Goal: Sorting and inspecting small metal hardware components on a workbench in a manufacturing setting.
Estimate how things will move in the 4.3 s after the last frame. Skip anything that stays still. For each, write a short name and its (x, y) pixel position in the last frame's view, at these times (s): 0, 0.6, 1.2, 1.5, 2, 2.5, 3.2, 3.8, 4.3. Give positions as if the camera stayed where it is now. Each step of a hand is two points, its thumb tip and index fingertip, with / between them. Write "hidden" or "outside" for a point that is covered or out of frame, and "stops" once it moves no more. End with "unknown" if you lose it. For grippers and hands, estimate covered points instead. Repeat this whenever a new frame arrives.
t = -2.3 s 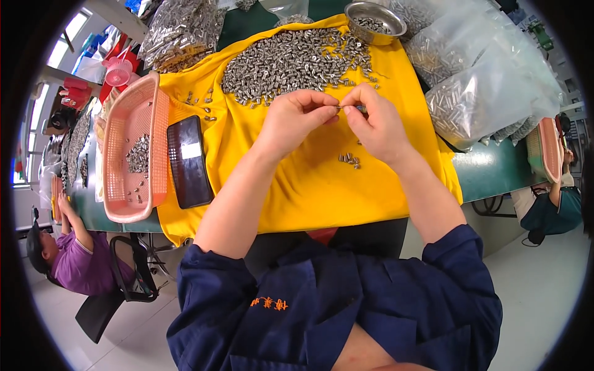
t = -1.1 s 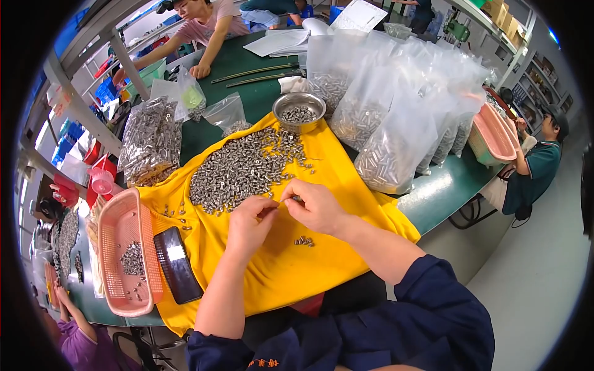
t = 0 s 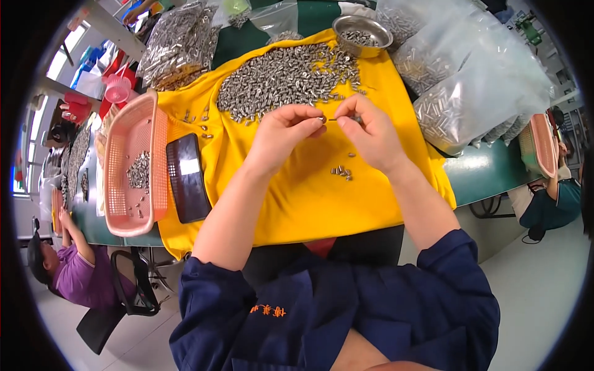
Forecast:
small metal cap: (323, 120) (326, 128) (325, 129) (323, 119) (329, 127) stops
left hand: (315, 120)/(319, 114) (320, 130)/(323, 124) (321, 131)/(319, 125) (313, 121)/(314, 114) (322, 130)/(324, 122) stops

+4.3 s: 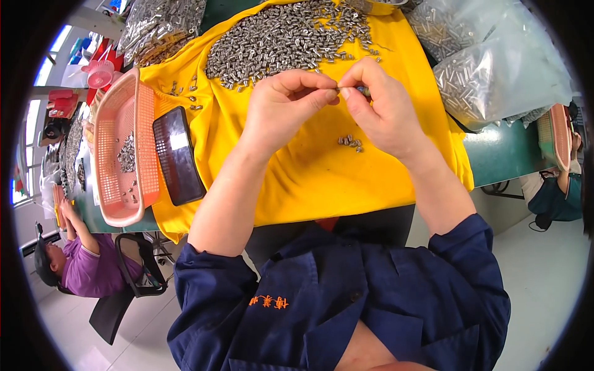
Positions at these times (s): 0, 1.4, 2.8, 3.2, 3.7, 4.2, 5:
thin metal pin tool: (355, 89) (410, 40) (367, 82) (364, 83) (363, 80) (364, 81) (398, 56)
small metal cap: hidden hidden (344, 88) (342, 85) (328, 80) (340, 83) hidden
left hand: (329, 92)/(330, 85) (347, 55)/(343, 52) (331, 84)/(340, 77) (332, 83)/(340, 76) (326, 82)/(331, 73) (330, 82)/(334, 73) (351, 112)/(355, 100)
right hand: (348, 91)/(349, 85) (401, 37)/(401, 36) (359, 83)/(358, 78) (358, 84)/(359, 80) (358, 81)/(356, 78) (356, 83)/(357, 79) (388, 55)/(387, 53)

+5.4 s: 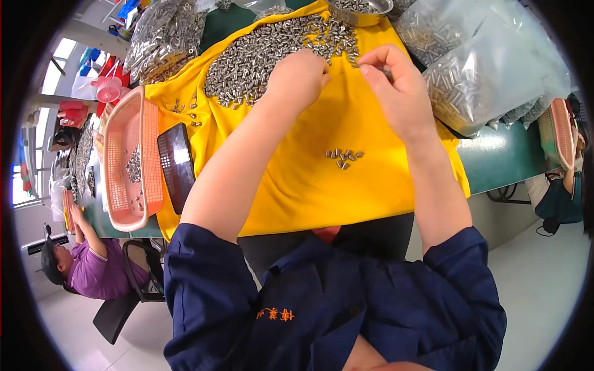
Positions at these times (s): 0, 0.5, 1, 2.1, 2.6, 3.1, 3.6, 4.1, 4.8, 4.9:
thin metal pin tool: (373, 68) (374, 70) (355, 84) (359, 81) (352, 86) (349, 91) (353, 89) (349, 90) (366, 79) (366, 78)
small metal cap: hidden hidden (331, 90) (323, 93) (329, 89) (332, 92) (330, 90) (333, 92) outside outside
left hand: (325, 77)/(320, 72) (328, 88)/(330, 81) (326, 90)/(330, 83) (314, 96)/(321, 85) (319, 88)/(324, 82) (323, 91)/(328, 84) (320, 89)/(324, 82) (324, 91)/(327, 83) outside outside
right hand: (364, 67)/(364, 64) (360, 77)/(358, 74) (351, 86)/(348, 83) (351, 82)/(351, 79) (343, 87)/(342, 85) (343, 92)/(344, 88) (347, 89)/(346, 86) (342, 92)/(342, 86) (356, 78)/(355, 75) (357, 78)/(356, 75)

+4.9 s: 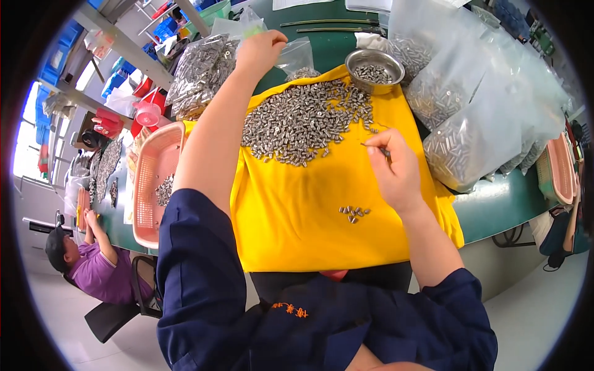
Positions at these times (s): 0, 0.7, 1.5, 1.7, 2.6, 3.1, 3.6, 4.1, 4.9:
thin metal pin tool: (379, 148) (391, 134) (373, 145) (363, 157) (369, 159) (361, 164) (357, 163) (364, 160) (388, 140)
small metal cap: hidden hidden (341, 150) (342, 157) (338, 155) (347, 163) (344, 161) (345, 159) hidden
left hand: (283, 45)/(283, 42) (316, 100)/(318, 93) (334, 152)/(341, 147) (337, 157)/(342, 150) (335, 156)/(338, 150) (342, 163)/(345, 157) (338, 161)/(339, 153) (335, 157)/(340, 151) (340, 170)/(343, 166)
right hand: (372, 149)/(371, 146) (385, 134)/(384, 130) (368, 144)/(366, 141) (359, 157)/(358, 153) (360, 162)/(361, 158) (357, 165)/(358, 161) (354, 165)/(355, 162) (358, 160)/(358, 157) (378, 141)/(377, 139)

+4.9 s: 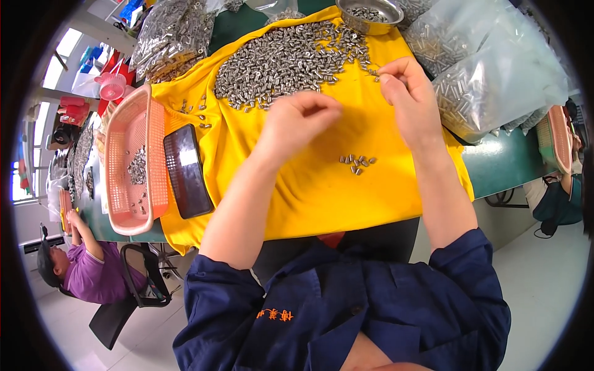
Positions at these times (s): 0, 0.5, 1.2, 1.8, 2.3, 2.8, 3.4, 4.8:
thin metal pin tool: (392, 77) (389, 67) (374, 79) (365, 98) (361, 103) (371, 89) (364, 98) (382, 74)
small metal cap: hidden (335, 75) (332, 81) (342, 102) (342, 105) (332, 101) (340, 99) (357, 139)
left hand: (334, 114)/(336, 110) (329, 80)/(329, 75) (328, 88)/(329, 85) (337, 103)/(337, 95) (334, 103)/(335, 99) (327, 109)/(331, 99) (331, 98)/(334, 91) (327, 80)/(325, 75)
right hand: (379, 77)/(378, 76) (378, 68)/(377, 66) (366, 79)/(366, 77) (355, 100)/(354, 98) (351, 103)/(350, 99) (361, 91)/(361, 87) (356, 97)/(354, 93) (373, 77)/(373, 69)

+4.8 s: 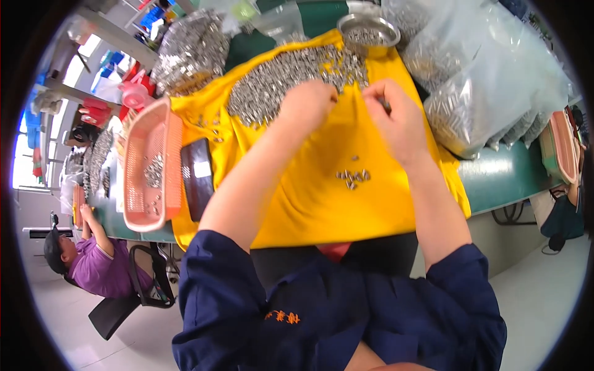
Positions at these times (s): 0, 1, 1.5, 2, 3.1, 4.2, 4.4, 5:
thin metal pin tool: (377, 98) (364, 117) (358, 121) (362, 118) (360, 119) (383, 93) (378, 92) (366, 102)
small metal cap: hidden (342, 117) (345, 123) (341, 121) (268, 10) hidden hidden hidden
left hand: (332, 104)/(331, 99) (333, 118)/(337, 110) (340, 125)/(342, 118) (335, 122)/(337, 114) (268, 12)/(266, 9) (296, 87)/(294, 80) (303, 121)/(305, 113) (305, 124)/(305, 121)
right hand: (369, 101)/(369, 94) (356, 117)/(355, 115) (352, 123)/(353, 119) (356, 119)/(357, 116) (355, 119)/(353, 115) (374, 93)/(373, 89) (370, 91)/(370, 88) (363, 102)/(365, 99)

